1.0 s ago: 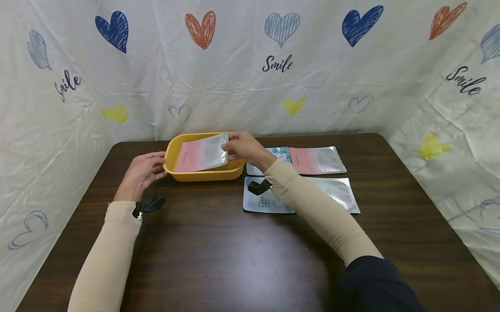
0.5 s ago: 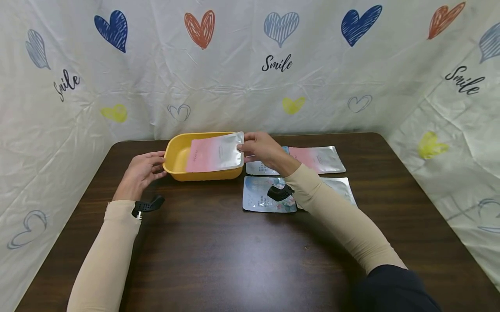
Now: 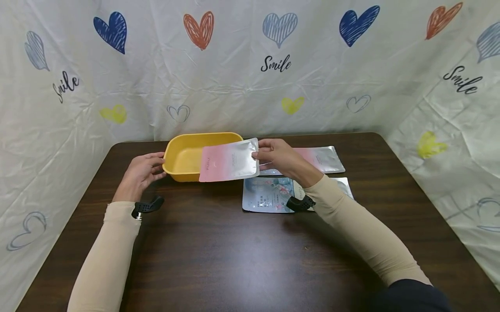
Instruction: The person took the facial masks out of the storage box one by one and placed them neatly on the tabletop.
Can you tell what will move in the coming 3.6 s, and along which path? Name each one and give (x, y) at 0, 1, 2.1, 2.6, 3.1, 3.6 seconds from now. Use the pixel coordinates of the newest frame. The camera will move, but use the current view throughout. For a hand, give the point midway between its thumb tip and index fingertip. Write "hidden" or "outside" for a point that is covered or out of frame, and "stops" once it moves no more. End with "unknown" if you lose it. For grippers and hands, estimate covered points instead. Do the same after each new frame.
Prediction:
pink and silver facial mask packet: (229, 160) (253, 182) (269, 225) (270, 233) (272, 238) (268, 240)
right hand: (258, 151) (285, 174) (298, 216) (300, 227) (299, 223) (301, 220)

